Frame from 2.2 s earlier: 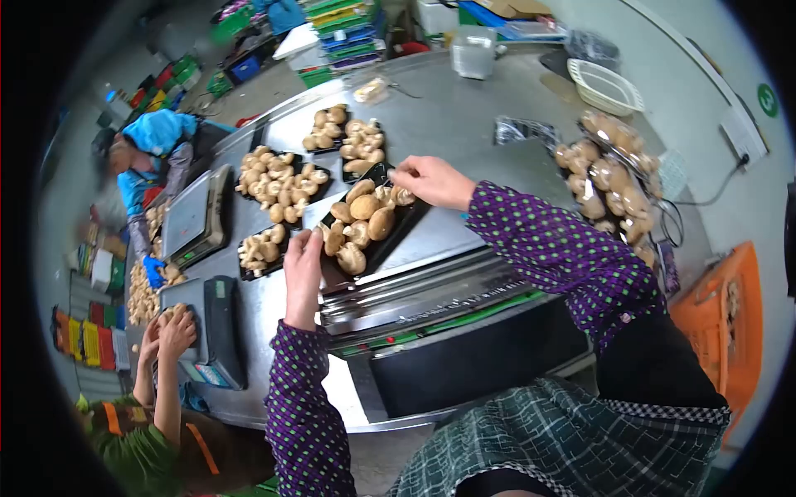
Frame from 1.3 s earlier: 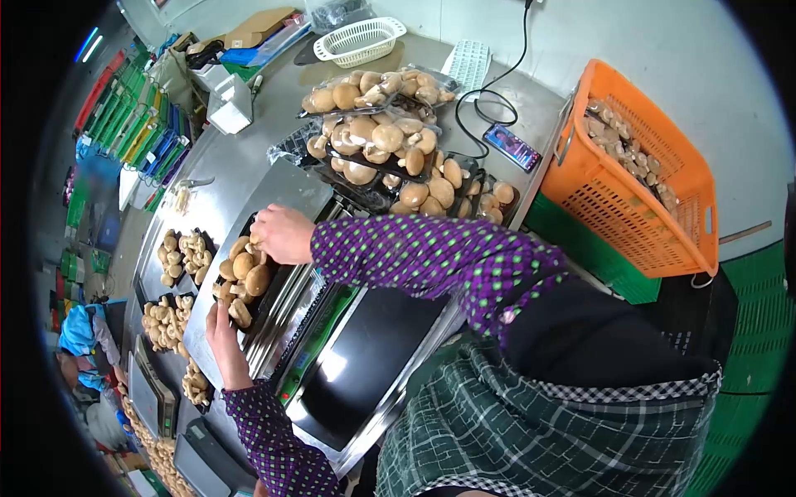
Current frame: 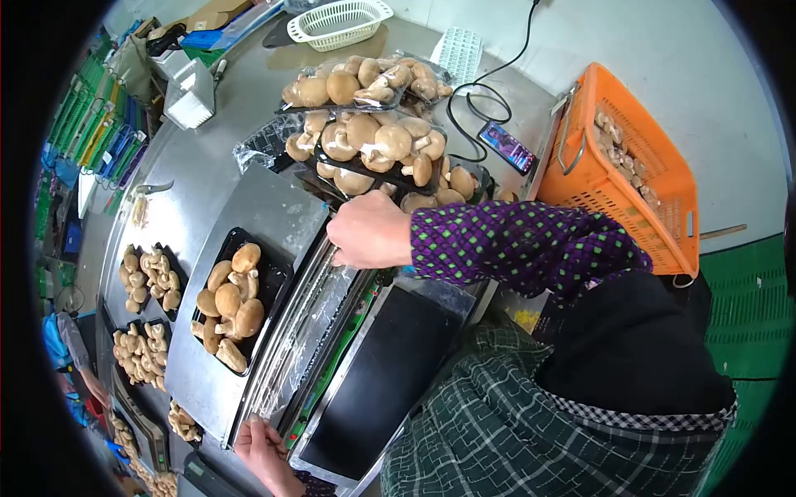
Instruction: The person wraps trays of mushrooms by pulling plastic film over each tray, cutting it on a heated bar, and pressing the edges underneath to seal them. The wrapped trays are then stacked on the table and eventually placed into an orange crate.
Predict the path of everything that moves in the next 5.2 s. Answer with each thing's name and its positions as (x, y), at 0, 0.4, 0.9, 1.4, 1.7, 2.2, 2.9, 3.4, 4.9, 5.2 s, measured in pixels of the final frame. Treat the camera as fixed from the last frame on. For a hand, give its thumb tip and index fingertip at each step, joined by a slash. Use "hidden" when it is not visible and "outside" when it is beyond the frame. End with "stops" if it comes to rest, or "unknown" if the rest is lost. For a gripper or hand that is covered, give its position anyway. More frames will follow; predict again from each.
black tray of mushrooms: (233, 302) (233, 302) (225, 302) (355, 424) (356, 394) (422, 405) (472, 402) (456, 148) (448, 170) (448, 170)
black tray of mushrooms: hidden hidden hidden hidden (304, 495) (304, 495) (304, 495) (304, 495) (208, 324) (224, 312)
clear plastic film: (302, 338) (312, 352) (217, 280) (328, 309) (344, 317) (303, 325) stops
left hand: (251, 417)/(264, 430) (257, 454)/(271, 470) (182, 318)/(180, 307) (299, 465)/(300, 462) (299, 446)/(314, 442) (420, 440)/(422, 443) (445, 415)/(451, 377) (286, 466)/(284, 452) (184, 371)/(188, 361) (205, 393)/(201, 391)
right hand: (339, 265)/(359, 246) (340, 280)/(360, 291) (218, 238)/(229, 235) (355, 387)/(357, 372) (402, 329)/(402, 316) (459, 358)/(458, 363) (495, 359)/(476, 331) (500, 124)/(496, 127) (184, 288)/(197, 260) (246, 262)/(262, 234)

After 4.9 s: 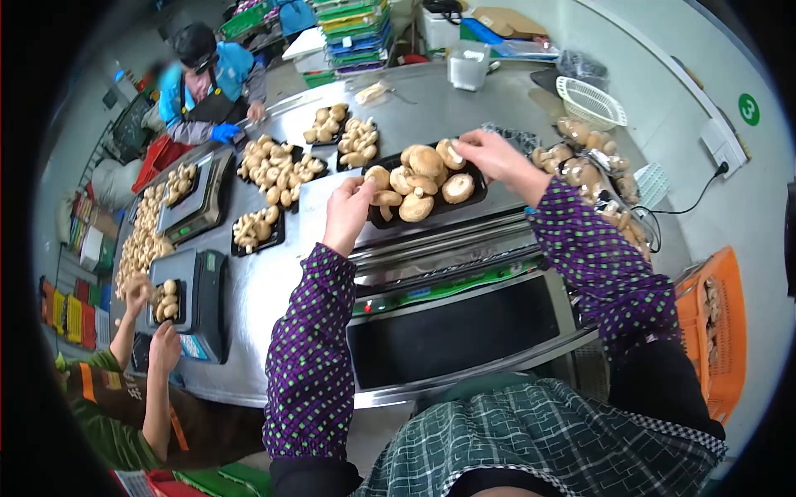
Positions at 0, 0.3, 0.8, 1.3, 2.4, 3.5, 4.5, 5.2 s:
black tray of mushrooms: (420, 183) (428, 191) (428, 191) (428, 191) (423, 201) (482, 339) (597, 369) (609, 159)
clear plastic film: (448, 258) (448, 258) (429, 265) (436, 269) (393, 202) (484, 305) (428, 265) (428, 265)
left hand: (368, 185)/(367, 187) (367, 210)/(354, 210) (371, 261)/(362, 276) (370, 260)/(356, 273) (360, 193)/(354, 186) (381, 326)/(389, 342) (579, 386)/(565, 364) (493, 285)/(499, 284)
right hand: (453, 146)/(460, 146) (501, 173)/(510, 173) (526, 231)/(536, 231) (529, 227)/(541, 234) (454, 166)/(455, 165) (549, 301)/(546, 306) (614, 337)/(590, 325) (634, 162)/(627, 157)

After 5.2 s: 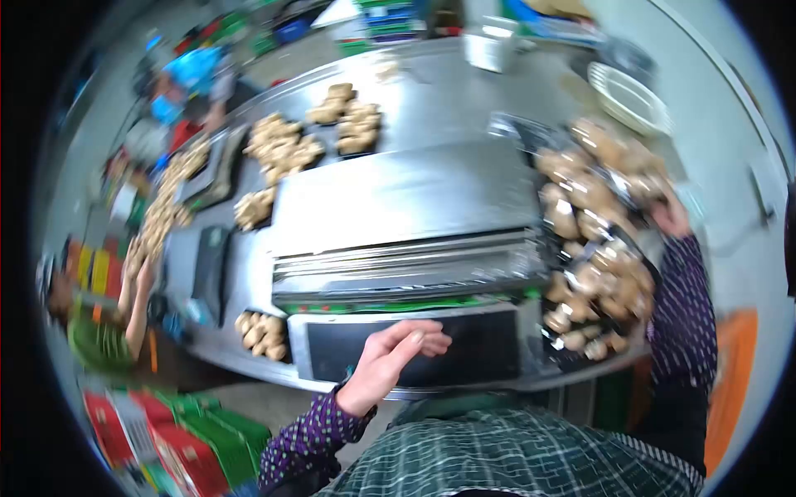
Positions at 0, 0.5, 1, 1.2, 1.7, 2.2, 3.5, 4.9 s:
black tray of mushrooms: (641, 174) hidden hidden hidden (666, 172) stops
black tray of mushrooms: (262, 334) (262, 334) (265, 330) (232, 324) (378, 206) (430, 210) (409, 199) (441, 443)
clear plastic film: (410, 273) (410, 273) (410, 273) (410, 273) (410, 273) (410, 273) (401, 180) (458, 298)
left hand: (412, 332)/(431, 326) (227, 307)/(228, 308) (240, 318)/(247, 316) (208, 312)/(219, 312) (318, 187)/(326, 182) (324, 235)/(311, 236) (344, 176)/(346, 164) (330, 394)/(330, 372)
right hand: (671, 183)/(663, 175) (304, 277)/(312, 261) (269, 336)/(289, 321) (245, 334)/(260, 311) (397, 182)/(425, 166) (522, 234)/(541, 238) (442, 153)/(450, 154) (455, 433)/(444, 427)

